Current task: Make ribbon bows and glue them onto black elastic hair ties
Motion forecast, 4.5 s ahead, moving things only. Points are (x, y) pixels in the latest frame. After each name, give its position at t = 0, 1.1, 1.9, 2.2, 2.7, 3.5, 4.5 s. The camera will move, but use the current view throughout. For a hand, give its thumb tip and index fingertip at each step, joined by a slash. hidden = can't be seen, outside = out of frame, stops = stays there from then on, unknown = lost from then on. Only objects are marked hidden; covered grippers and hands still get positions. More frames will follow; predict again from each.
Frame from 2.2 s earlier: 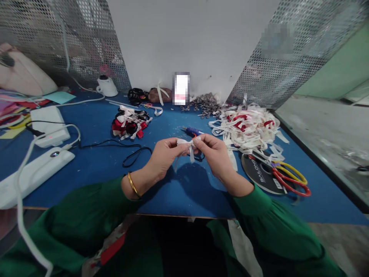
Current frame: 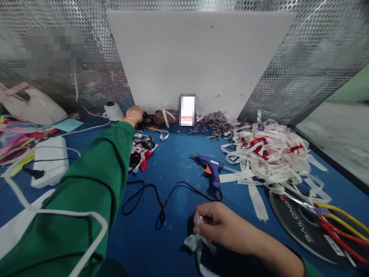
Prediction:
white ribbon bow: (199, 240) outside (251, 214) (236, 205) (241, 270) stops
bunch of black hair ties: (144, 119) (181, 173) (183, 182) (185, 185) (191, 196) (199, 232) (199, 232)
single black hair tie: hidden hidden hidden hidden (221, 197) (208, 212) (195, 198)
left hand: (147, 120)/(145, 118) (193, 176)/(189, 173) (175, 171)/(189, 185) (177, 174)/(194, 189) (202, 207)/(201, 201) (212, 221)/(206, 220) (202, 208)/(202, 202)
right hand: (195, 232)/(200, 234) (198, 233)/(206, 226) (235, 182)/(244, 189) (230, 174)/(228, 174) (216, 191)/(212, 191) (212, 199)/(199, 191) (209, 178)/(217, 183)

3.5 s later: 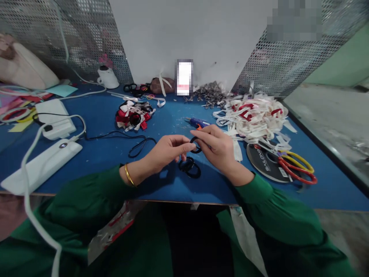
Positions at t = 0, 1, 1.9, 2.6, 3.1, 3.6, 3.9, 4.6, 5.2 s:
single black hair tie: (195, 145) (187, 136) (179, 127) (174, 120) stops
blue hot glue gun: (199, 125) (201, 127) (222, 109) (211, 138) stops
left hand: (198, 145)/(194, 150) (191, 141)/(192, 141) (184, 129)/(186, 131) (180, 127)/(180, 118) stops
right hand: (200, 137)/(190, 133) (199, 133)/(205, 138) (215, 122)/(217, 123) (202, 149)/(200, 146) (201, 150)/(202, 147) (201, 150)/(204, 148) (201, 150)/(205, 149) (200, 150)/(205, 149) (201, 149)/(200, 145)

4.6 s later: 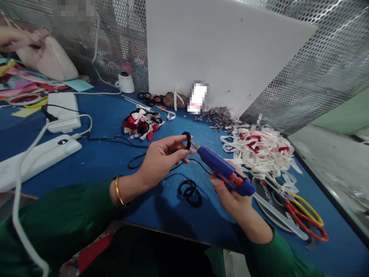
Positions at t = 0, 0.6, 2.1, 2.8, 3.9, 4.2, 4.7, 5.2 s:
single black hair tie: (187, 141) (187, 141) (188, 140) (189, 143) (190, 148) (190, 148) (188, 150) (186, 145)
blue hot glue gun: (224, 170) (225, 169) (221, 162) (231, 163) (226, 172) (222, 174) (221, 174) (232, 173)
left hand: (193, 151)/(192, 137) (192, 151)/(191, 138) (190, 151)/(194, 139) (193, 152)/(194, 137) (192, 152)/(192, 148) (192, 150)/(191, 148) (188, 148)/(189, 146) (185, 144)/(187, 142)
right hand: (209, 178)/(214, 178) (211, 179)/(209, 173) (224, 154)/(214, 168) (224, 169)/(214, 171) (212, 178)/(215, 171) (208, 179)/(215, 172) (209, 178)/(213, 171) (216, 176)/(220, 169)

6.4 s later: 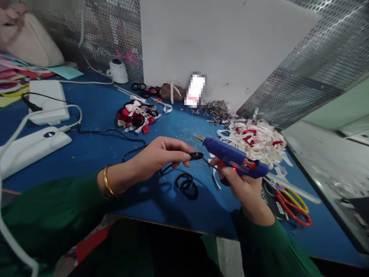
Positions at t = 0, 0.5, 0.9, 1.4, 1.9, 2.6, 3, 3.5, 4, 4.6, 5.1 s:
single black hair tie: (195, 156) (194, 147) (190, 139) (189, 136) (187, 134) (186, 139) (185, 135) stops
blue hot glue gun: (233, 158) (234, 158) (231, 160) (229, 161) (225, 163) (229, 161) (230, 160) (224, 164) (228, 162) stops
left hand: (193, 157)/(196, 156) (192, 149)/(191, 145) (189, 144)/(190, 140) (188, 141)/(188, 136) (190, 143)/(190, 136) (195, 151)/(192, 144) (192, 145)/(189, 139) (191, 143)/(186, 137) (192, 147)/(189, 140) stops
right hand: (219, 168)/(215, 162) (218, 167)/(215, 162) (215, 168)/(213, 163) (214, 170)/(211, 165) (210, 172)/(210, 170) (213, 169)/(210, 165) (214, 168)/(212, 163) (209, 173)/(209, 167) (213, 171)/(211, 165) (211, 174)/(210, 168) (212, 172)/(213, 170)

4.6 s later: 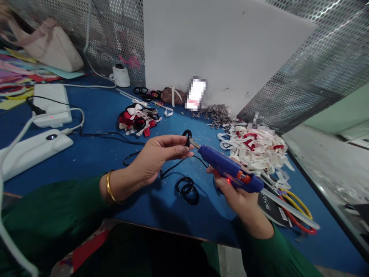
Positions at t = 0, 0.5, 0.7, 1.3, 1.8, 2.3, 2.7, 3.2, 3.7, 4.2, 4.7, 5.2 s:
white ribbon bow: (214, 169) (214, 169) (214, 169) (214, 169) (214, 169) (214, 169) (214, 169) (214, 169) (214, 169) (214, 169) (220, 167) (221, 161)
blue hot glue gun: (229, 168) (231, 168) (231, 168) (229, 170) (226, 169) (230, 166) (223, 168) (228, 173) (239, 146) (207, 143) (202, 139) (202, 139)
right hand: (212, 178)/(211, 172) (213, 176)/(214, 174) (213, 177)/(215, 175) (212, 177)/(214, 177) (209, 177)/(213, 176) (212, 173)/(214, 173) (207, 176)/(212, 172) (211, 182)/(212, 175) (242, 145)/(227, 151) (206, 146)/(204, 147) (227, 163)/(228, 165) (228, 158)/(226, 159)

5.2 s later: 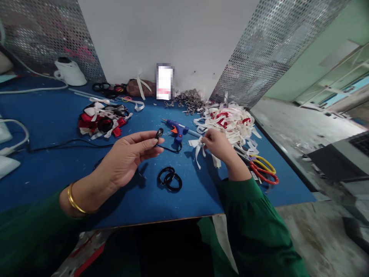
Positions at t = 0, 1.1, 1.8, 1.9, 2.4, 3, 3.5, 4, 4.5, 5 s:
white ribbon bow: (199, 144) (166, 145) (168, 145) (174, 142) (171, 144) (168, 145) (167, 144) (167, 146) (172, 153) (168, 153)
single black hair tie: (159, 135) (157, 136) (160, 137) (161, 138) (168, 142) (167, 142) (162, 143) (162, 140) (166, 144) (165, 144)
left hand: (159, 138)/(158, 133) (165, 145)/(160, 133) (167, 148)/(163, 136) (166, 144)/(164, 137) (168, 149)/(169, 144) (168, 151)/(171, 147) (168, 149)/(165, 147) (166, 147)/(164, 145) (173, 157)/(169, 155) (169, 153)/(169, 156)
right hand: (204, 140)/(203, 142) (168, 149)/(169, 145) (170, 147)/(173, 148) (176, 143)/(180, 145) (180, 148)/(173, 147) (178, 156)/(164, 152) (173, 160)/(159, 156) (176, 161)/(173, 148) (172, 150)/(176, 155) (172, 150)/(173, 155)

